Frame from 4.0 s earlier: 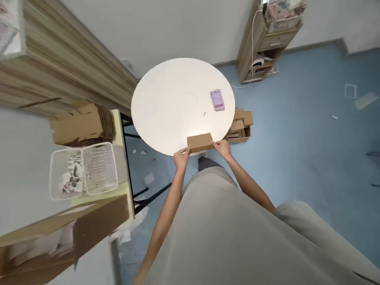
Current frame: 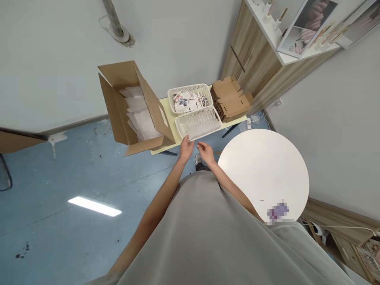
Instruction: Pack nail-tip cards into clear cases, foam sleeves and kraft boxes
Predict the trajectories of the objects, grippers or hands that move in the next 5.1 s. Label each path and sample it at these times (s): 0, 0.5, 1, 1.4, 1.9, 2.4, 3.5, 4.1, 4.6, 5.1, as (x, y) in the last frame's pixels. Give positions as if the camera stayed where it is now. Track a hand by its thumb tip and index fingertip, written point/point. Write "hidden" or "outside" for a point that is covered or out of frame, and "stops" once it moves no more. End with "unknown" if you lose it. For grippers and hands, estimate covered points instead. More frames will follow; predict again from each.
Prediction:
clear hinged plastic case: hidden hidden hidden hidden (200, 138) (211, 157) (210, 166) (218, 157) (235, 157) (236, 149)
left hand: (194, 140)/(189, 134) (190, 136)/(185, 134) (187, 137)/(182, 129) (185, 133)/(187, 128) (202, 137)/(192, 128) (214, 158)/(205, 145) (209, 180)/(212, 153) (212, 173)/(215, 150) (220, 172)/(236, 162) (227, 159)/(230, 146)
right hand: (197, 145)/(195, 143) (197, 136)/(195, 134) (197, 133)/(195, 132) (197, 131)/(196, 131) (204, 137)/(206, 137) (212, 163)/(212, 158) (222, 156)/(226, 148) (226, 149)/(227, 151) (233, 140)/(227, 147) (236, 150)/(234, 150)

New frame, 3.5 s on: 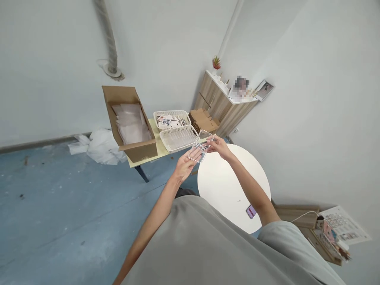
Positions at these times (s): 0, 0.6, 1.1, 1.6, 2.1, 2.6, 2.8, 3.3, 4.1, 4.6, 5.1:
clear hinged plastic case: (199, 148) (203, 144) (214, 146) (213, 148) (212, 161) (211, 164) stops
card of dark nail tips: hidden hidden hidden hidden hidden hidden hidden (166, 125) (181, 132) (201, 152) (217, 168)
left hand: (198, 162)/(198, 146) (200, 159)/(199, 145) (204, 162)/(215, 152) (208, 155)/(209, 148) (199, 148)/(199, 144) (194, 140)/(194, 137) (187, 136)/(184, 133) (173, 136)/(168, 134) (177, 132)/(172, 133) (200, 148)/(196, 148) (215, 167)/(212, 167)
right hand: (206, 140)/(207, 141) (208, 140)/(208, 144) (211, 137)/(208, 144) (213, 149)/(212, 151) (214, 160)/(216, 162) (217, 160)/(217, 162) (207, 140)/(207, 141) (168, 128)/(166, 123) (186, 137)/(180, 129) (206, 156)/(206, 146) (218, 168)/(222, 166)

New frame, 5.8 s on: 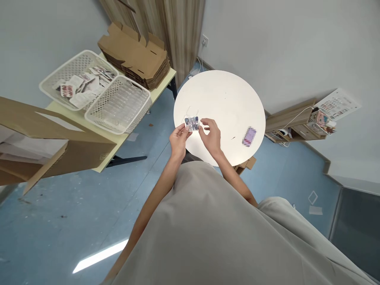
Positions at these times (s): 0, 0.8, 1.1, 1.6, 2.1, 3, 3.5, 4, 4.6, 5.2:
clear hinged plastic case: (191, 113) (191, 113) (191, 113) (191, 113) (191, 113) (191, 113) (191, 113) (191, 113) (190, 115) (189, 121)
card of dark nail tips: (192, 123) (194, 132) (190, 131) (189, 128) (191, 133) (194, 134) (187, 125) (188, 122) stops
left hand: (189, 127)/(186, 125) (191, 132)/(189, 130) (190, 133)/(188, 133) (193, 134)/(189, 131) (184, 131)/(184, 130) (198, 139)/(193, 134) (183, 125)/(182, 126) (179, 122)/(182, 119) (183, 120)/(185, 116) (181, 121)/(184, 119)
right hand: (198, 126)/(198, 121) (197, 128)/(199, 132) (195, 128)/(196, 131) (185, 131)/(189, 131) (194, 131)/(196, 134) (191, 133)/(187, 132) (190, 128)/(190, 130) (192, 126)/(191, 127) (193, 120)/(193, 122) (193, 122)/(194, 123)

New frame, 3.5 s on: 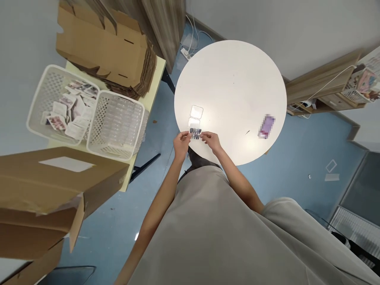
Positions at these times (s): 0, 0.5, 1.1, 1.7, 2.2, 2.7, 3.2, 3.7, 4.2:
clear hinged plastic case: (195, 117) (195, 117) (195, 116) (195, 123) (196, 123) (196, 123) (197, 107) stops
card of dark nail tips: (195, 134) (194, 123) (195, 123) (195, 124) (196, 124) (196, 124) (198, 107) stops
left hand: (191, 133)/(190, 132) (185, 123)/(187, 119) (188, 120)/(190, 114) (187, 123)/(189, 119) (190, 129)/(189, 127) (190, 129)/(189, 127) (195, 116)/(193, 109) (168, 150)/(163, 143) (58, 233)/(37, 226)
right hand: (200, 134)/(200, 135) (199, 126)/(199, 126) (200, 119)/(199, 120) (200, 122)/(201, 121) (199, 131)/(199, 133) (199, 131)/(199, 132) (203, 115)/(201, 118) (190, 129)/(189, 127) (87, 192)/(94, 179)

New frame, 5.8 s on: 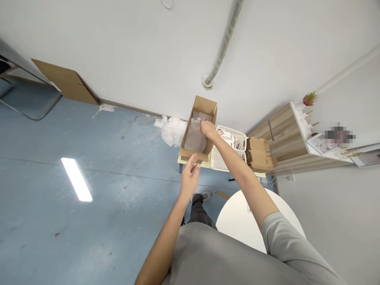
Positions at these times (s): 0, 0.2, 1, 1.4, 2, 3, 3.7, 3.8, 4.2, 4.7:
white translucent foam sleeve: (197, 128) (205, 122) (266, 201) (265, 235) (270, 232) (256, 228) (248, 238) (248, 238) (251, 238) (251, 239)
left hand: (199, 162)/(196, 152) (210, 157)/(206, 147) (280, 197)/(276, 195) (280, 233)/(272, 229) (273, 230)/(268, 240) (261, 222)/(254, 217) (254, 220)/(253, 219) (253, 222)/(253, 218) (239, 223)/(237, 221) (237, 223)/(235, 219)
right hand: (198, 129)/(199, 125) (211, 124)/(209, 117) (261, 260)/(257, 259) (261, 254)/(259, 255) (261, 234)/(262, 230) (271, 248)/(258, 239) (263, 259)/(255, 256) (264, 258)/(255, 255) (245, 254)/(241, 257) (243, 254)/(240, 263)

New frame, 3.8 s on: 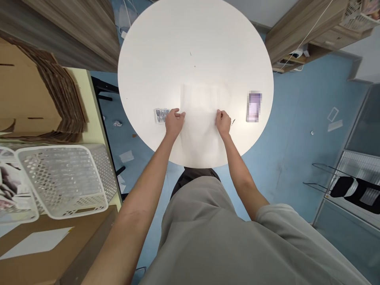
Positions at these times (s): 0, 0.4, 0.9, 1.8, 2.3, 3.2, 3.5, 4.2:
clear hinged plastic case: (161, 116) (161, 116) (161, 116) (174, 122) (196, 143) hidden hidden hidden
card of dark nail tips: (161, 116) (161, 116) (161, 116) (174, 122) (197, 143) hidden hidden hidden
white translucent foam sleeve: (201, 123) (201, 122) (202, 122) (201, 121) (201, 121) (195, 118) stops
left hand: (184, 114)/(180, 110) (186, 138)/(184, 140) (186, 140)/(183, 143) (177, 131)/(174, 115) (198, 150)/(199, 136) (188, 145)/(188, 139) (190, 141)/(190, 143) (187, 144)/(189, 145)
right hand: (218, 108)/(216, 116) (214, 132)/(216, 135) (214, 135)/(219, 142) (217, 146)/(218, 150) (219, 147)/(219, 150) (188, 151)/(189, 152) (187, 151)/(187, 149) (201, 143)/(203, 140)

